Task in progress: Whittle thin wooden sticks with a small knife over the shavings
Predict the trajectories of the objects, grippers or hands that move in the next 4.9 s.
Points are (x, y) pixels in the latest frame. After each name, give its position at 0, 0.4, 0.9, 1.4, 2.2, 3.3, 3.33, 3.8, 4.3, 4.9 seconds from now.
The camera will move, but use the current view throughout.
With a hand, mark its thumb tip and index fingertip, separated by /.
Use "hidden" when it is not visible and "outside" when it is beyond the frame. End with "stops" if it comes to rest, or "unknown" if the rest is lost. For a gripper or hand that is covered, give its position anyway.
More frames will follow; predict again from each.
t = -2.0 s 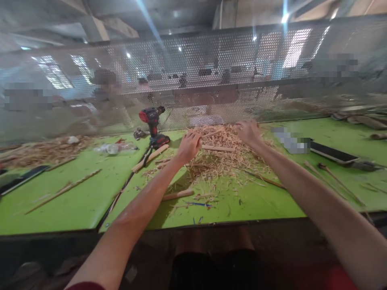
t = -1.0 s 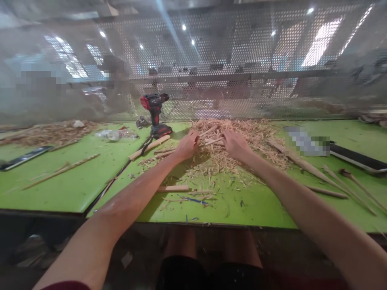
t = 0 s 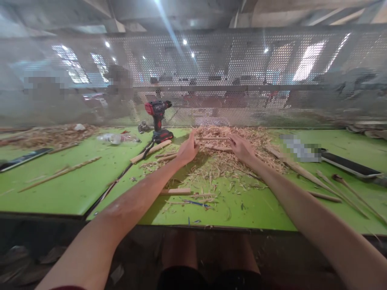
flat pale wooden stick: (217, 139) (228, 134) (214, 142) (225, 134) (229, 132) (235, 124) (233, 127) (227, 141) (239, 123) (223, 141)
left hand: (196, 145)/(197, 132) (194, 144)/(198, 139) (194, 143)/(198, 136) (198, 144)/(200, 143) (199, 145)/(201, 144) (202, 148)/(205, 147) (202, 148)/(205, 147) (202, 149)/(205, 149) (201, 146)/(203, 145) (202, 148)/(204, 149)
right hand: (229, 140)/(225, 138) (237, 139)/(234, 142) (222, 144)/(220, 145) (233, 140)/(232, 144) (237, 139)/(234, 142) (236, 140)/(234, 144) (236, 140)/(234, 144) (238, 139)/(234, 140) (233, 140)/(232, 145) (232, 143)/(230, 142)

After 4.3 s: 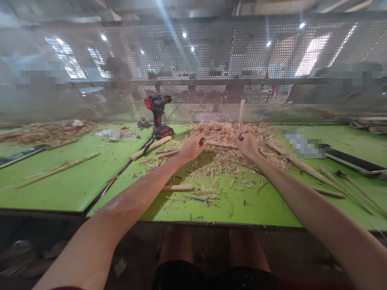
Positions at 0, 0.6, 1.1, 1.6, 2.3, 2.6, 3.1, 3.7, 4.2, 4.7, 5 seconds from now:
flat pale wooden stick: (241, 118) (225, 137) (224, 132) (225, 135) (221, 139) (224, 137) (226, 138) (226, 137) (225, 131) stops

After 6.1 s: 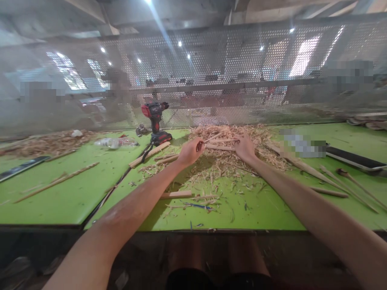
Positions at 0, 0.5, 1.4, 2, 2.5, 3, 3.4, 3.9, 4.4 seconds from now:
flat pale wooden stick: (226, 140) (226, 138) (243, 123) (226, 135) (230, 133) (235, 127) (233, 126) (242, 124) (250, 122)

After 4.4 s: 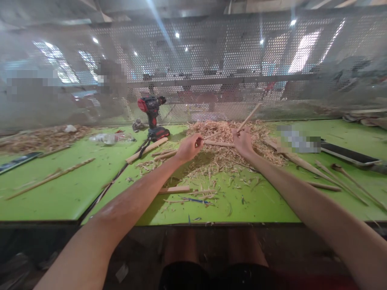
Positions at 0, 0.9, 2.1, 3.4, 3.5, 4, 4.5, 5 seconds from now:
flat pale wooden stick: (249, 118) (225, 133) (223, 137) (225, 135) (225, 135) (228, 135) (231, 133) (233, 132)
right hand: (233, 132)/(233, 136) (235, 134)/(232, 134) (236, 134)/(232, 136) (238, 136)/(231, 134) (238, 136)/(231, 134) (240, 136)/(233, 134) (243, 136)/(237, 133) (244, 136)/(239, 132)

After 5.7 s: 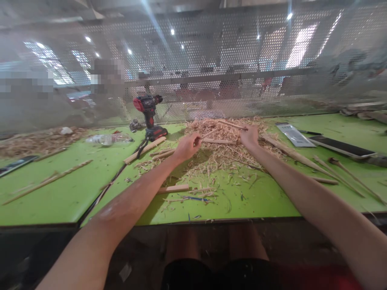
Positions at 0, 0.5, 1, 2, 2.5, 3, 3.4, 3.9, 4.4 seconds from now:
flat pale wooden stick: (232, 125) (230, 126) (228, 128) (223, 126) (220, 131) (217, 137) stops

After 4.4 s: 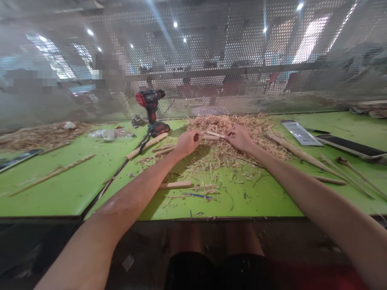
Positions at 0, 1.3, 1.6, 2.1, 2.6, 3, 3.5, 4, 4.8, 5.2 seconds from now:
thin pale wooden stick: (206, 131) (208, 132) (209, 132) (209, 129) (209, 124) (216, 124) (217, 123) (216, 129) (217, 124) (219, 125)
small slender knife: hidden (276, 172) (266, 165) (285, 125) (219, 135) (220, 134) (222, 132) (237, 122) (220, 135) (219, 135)
left hand: (198, 138)/(199, 139) (201, 139)/(202, 139) (202, 137)/(204, 137) (200, 136)/(200, 140) (208, 134)/(210, 134) (214, 136)/(214, 136) (218, 136)/(217, 136) (214, 139)/(216, 140) (216, 137)/(215, 139) (217, 138)/(217, 139)

